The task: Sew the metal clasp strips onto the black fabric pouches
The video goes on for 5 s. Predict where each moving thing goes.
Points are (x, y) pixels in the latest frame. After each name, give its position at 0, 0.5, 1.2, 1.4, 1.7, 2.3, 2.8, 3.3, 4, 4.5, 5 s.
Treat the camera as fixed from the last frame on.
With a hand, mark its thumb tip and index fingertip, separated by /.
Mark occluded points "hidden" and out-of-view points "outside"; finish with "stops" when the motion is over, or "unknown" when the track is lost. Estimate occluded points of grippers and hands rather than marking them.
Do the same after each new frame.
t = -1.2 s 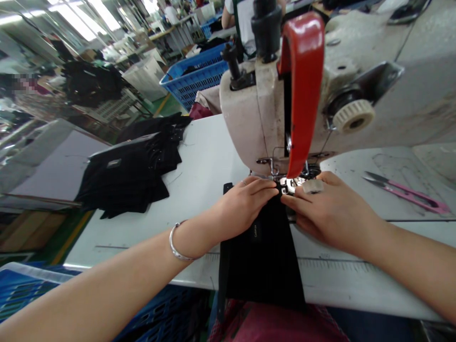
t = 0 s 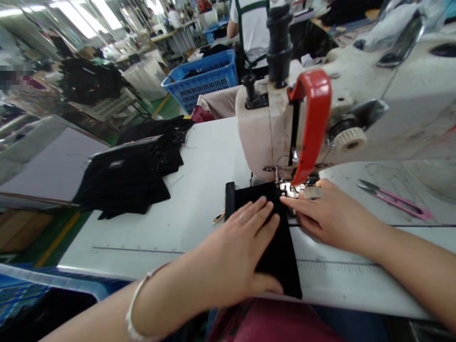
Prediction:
black fabric zipper pouch: (265, 237) (256, 226) (259, 229) (258, 228) (260, 232) (256, 227) (260, 229) (259, 231) (258, 229) (257, 220) (254, 201)
left hand: (283, 273)/(285, 222) (226, 241)/(236, 236) (262, 278)/(267, 228) (236, 267)/(265, 227) (228, 259)/(269, 234) (261, 265)/(280, 232) (282, 281)/(295, 271) (281, 282)/(294, 280) (282, 294)/(291, 289) (282, 264)/(290, 227) (275, 252)/(283, 249)
right hand: (299, 211)/(284, 203) (285, 257)/(284, 238) (291, 262)/(278, 261) (296, 259)/(278, 254) (294, 264)/(279, 257) (294, 279)/(281, 272) (305, 301)/(292, 294) (308, 302)/(294, 294) (311, 303)/(292, 288) (309, 301)/(288, 289) (297, 258)/(282, 249)

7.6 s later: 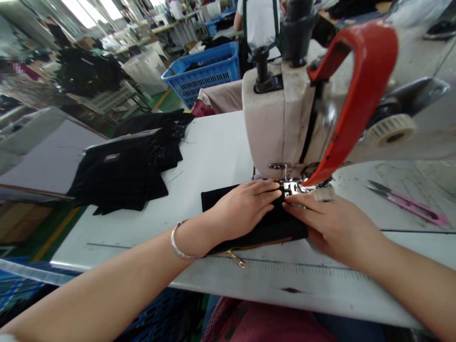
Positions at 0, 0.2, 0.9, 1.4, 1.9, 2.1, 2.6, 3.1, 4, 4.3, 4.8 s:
black fabric zipper pouch: (253, 220) (244, 212) (247, 209) (247, 209) (244, 203) (247, 195) (251, 198) (247, 209) (244, 208) (244, 196) (242, 176)
left hand: (276, 210)/(285, 197) (292, 251)/(292, 223) (286, 240)/(291, 233) (289, 246)/(294, 241) (281, 228)/(286, 221) (277, 216)/(279, 210) (279, 211)/(278, 203) (292, 252)/(297, 241) (283, 242)/(293, 246) (282, 226)/(289, 230) (280, 201)/(285, 204)
right hand: (309, 218)/(286, 208) (310, 223)/(293, 225) (303, 236)/(300, 226) (302, 236)/(302, 232) (296, 221)/(292, 220) (291, 212)/(287, 214) (290, 207)/(283, 211) (310, 243)/(299, 244) (301, 240)/(285, 228) (298, 226)/(284, 215) (298, 209)/(286, 197)

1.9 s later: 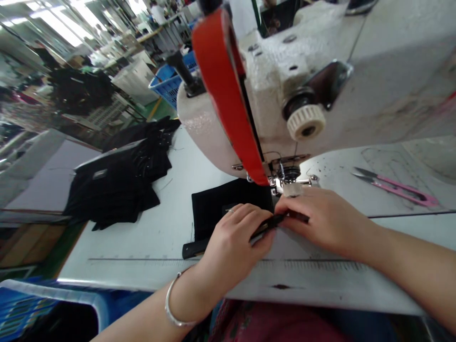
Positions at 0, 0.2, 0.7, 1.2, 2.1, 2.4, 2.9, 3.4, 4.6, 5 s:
black fabric zipper pouch: (229, 205) (232, 197) (234, 199) (233, 210) (231, 210) (230, 198) (227, 178) (225, 158) (224, 176) (226, 176)
left hand: (268, 226)/(272, 219) (263, 214)/(265, 208) (264, 209)/(265, 201) (279, 250)/(284, 238) (269, 240)/(280, 243) (268, 224)/(275, 227) (266, 199)/(271, 202) (254, 194)/(261, 192) (264, 199)/(269, 202) (266, 196)/(269, 201)
right hand: (283, 217)/(279, 217) (277, 209)/(273, 212) (274, 205)/(268, 209) (297, 238)/(287, 241) (287, 236)/(272, 226) (284, 223)/(271, 213) (284, 205)/(273, 194) (295, 192)/(302, 195) (285, 196)/(278, 202) (285, 195)/(276, 199)

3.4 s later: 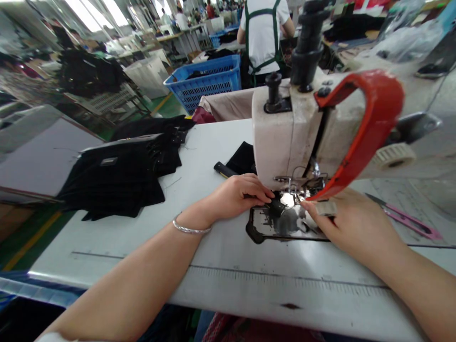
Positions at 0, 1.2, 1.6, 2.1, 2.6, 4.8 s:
black fabric zipper pouch: (244, 165) (239, 183) (240, 182) (240, 179) (240, 179) hidden
left hand: (267, 205)/(275, 203) (279, 211)/(283, 214) (280, 208)/(282, 213) (279, 202)/(282, 209) (278, 202)/(282, 208) unknown
right hand: (309, 208)/(314, 212) (299, 211)/(290, 215) (298, 210)/(288, 213) (294, 203)/(285, 207) (295, 201)/(285, 205) (286, 214)/(289, 215)

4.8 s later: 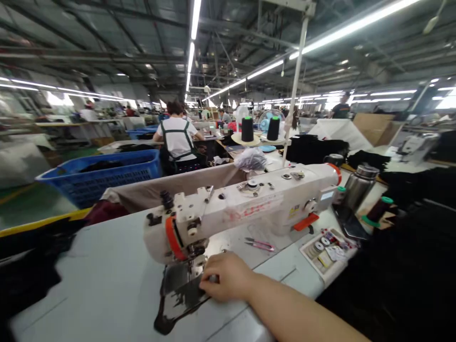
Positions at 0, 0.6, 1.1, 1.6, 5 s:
black fabric zipper pouch: hidden hidden outside outside (146, 334)
metal swing-away seam guide: (208, 277) (217, 272) stops
right hand: (199, 289)/(203, 288) (150, 323)/(145, 330) outside outside (193, 304)/(177, 297)

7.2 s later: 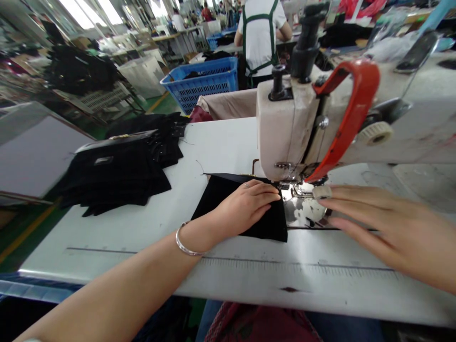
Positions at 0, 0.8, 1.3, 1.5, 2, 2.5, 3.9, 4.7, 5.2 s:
black fabric zipper pouch: (239, 209) (241, 208) (240, 208) (240, 206) (238, 198) (236, 201) (241, 189) (235, 169) (234, 168)
metal swing-away seam guide: (317, 204) (317, 204) (317, 204) (311, 200) (313, 195) stops
left hand: (271, 207)/(284, 202) (269, 205)/(283, 200) (270, 206)/(284, 201) (276, 221)/(284, 202) (260, 216)/(282, 209) (278, 228)/(289, 218) (281, 218)/(288, 217) (274, 193)/(278, 196) (273, 189)/(277, 192)

